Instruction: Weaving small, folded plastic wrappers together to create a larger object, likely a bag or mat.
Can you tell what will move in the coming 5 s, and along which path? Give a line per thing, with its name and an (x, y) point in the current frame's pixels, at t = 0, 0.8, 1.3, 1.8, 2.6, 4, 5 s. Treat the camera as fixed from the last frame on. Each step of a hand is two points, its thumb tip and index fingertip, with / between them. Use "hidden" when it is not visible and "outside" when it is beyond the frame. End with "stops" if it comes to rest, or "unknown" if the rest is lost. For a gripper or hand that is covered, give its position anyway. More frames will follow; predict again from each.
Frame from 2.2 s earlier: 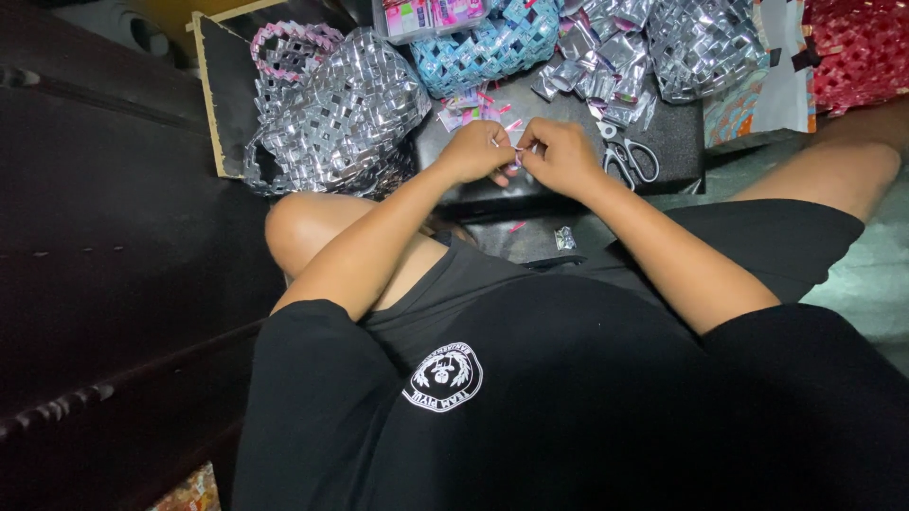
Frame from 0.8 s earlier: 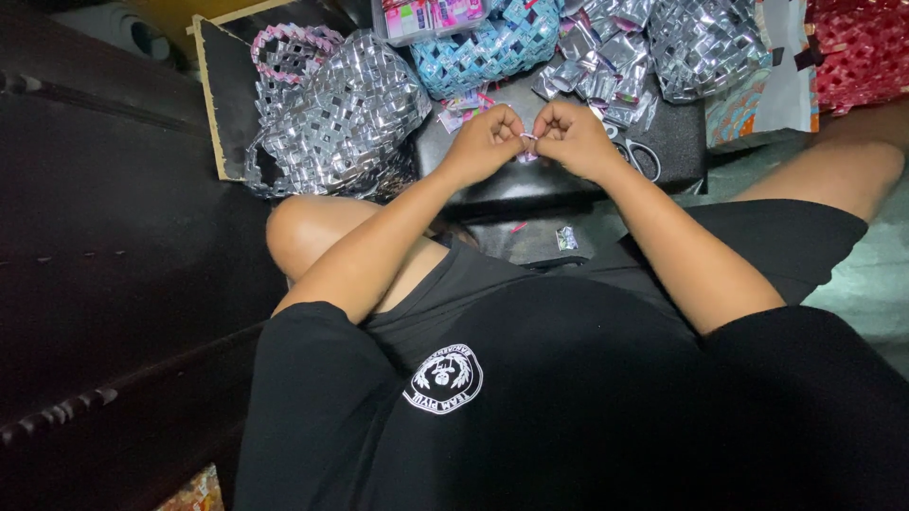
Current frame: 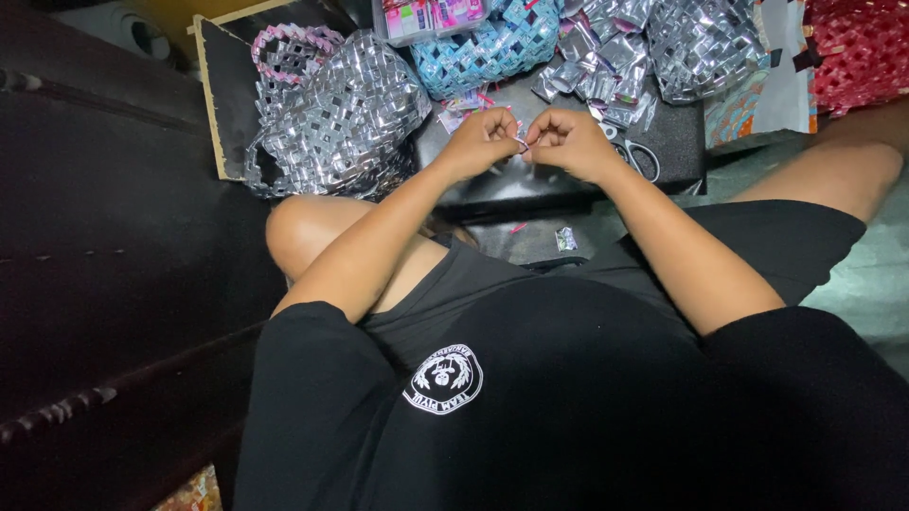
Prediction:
small silver and pink foil wrapper: (521, 142) (521, 139) (518, 125) (529, 138) (543, 146) (532, 129) (532, 138)
left hand: (518, 146)/(515, 138) (518, 140)/(517, 135) (520, 135)/(506, 132) (522, 147)/(514, 147) (542, 165)/(536, 157) (535, 149)/(525, 124) (529, 139)/(515, 114)
right hand: (535, 155)/(530, 138) (523, 140)/(532, 143) (532, 123)/(536, 118) (537, 139)/(543, 140) (547, 159)/(559, 151) (541, 134)/(542, 129) (535, 139)/(532, 136)

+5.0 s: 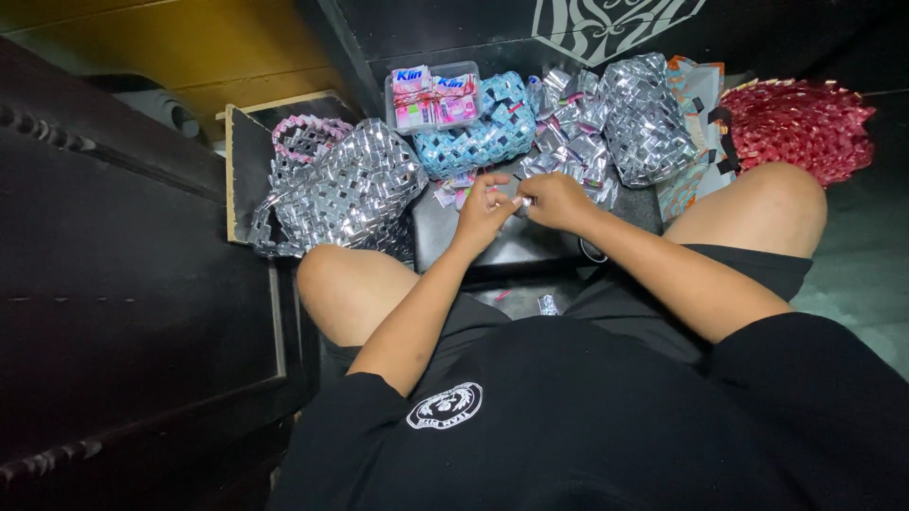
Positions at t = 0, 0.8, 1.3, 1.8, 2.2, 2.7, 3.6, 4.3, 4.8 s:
small silver and pink foil wrapper: (520, 202) (515, 199) (517, 195) (517, 194) (517, 201) (506, 185) (547, 122) hidden hidden
left hand: (519, 201)/(505, 182) (520, 204)/(502, 190) (529, 210)/(510, 192) (527, 201)/(509, 198) (529, 209)/(510, 201) (521, 186)/(507, 177) (516, 162)/(493, 141) (498, 154)/(486, 140) (438, 103)/(428, 78)
right hand: (523, 203)/(519, 201) (533, 195)/(536, 196) (529, 184)/(543, 193) (530, 190)/(524, 184) (523, 200)/(520, 189) (521, 187)/(519, 184) (559, 117)/(555, 121) (583, 110)/(582, 104) (553, 216)/(553, 208)

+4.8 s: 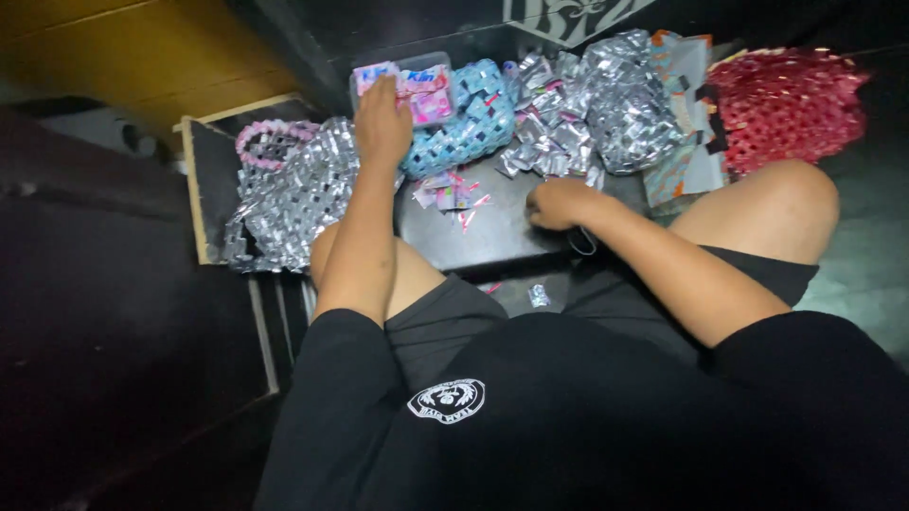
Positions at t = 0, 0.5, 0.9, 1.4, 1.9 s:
pink Klin sachet wrapper: (374, 75) (382, 78) (377, 79) (423, 78) (521, 195)
left hand: (404, 102)/(391, 74) (388, 95)/(382, 77) (369, 101)/(372, 82) (408, 61)/(409, 83) (516, 185)/(502, 199)
right hand: (534, 217)/(534, 205) (546, 225)/(556, 217) (542, 224)/(554, 215) (536, 210)/(540, 197) (533, 195)/(514, 172)

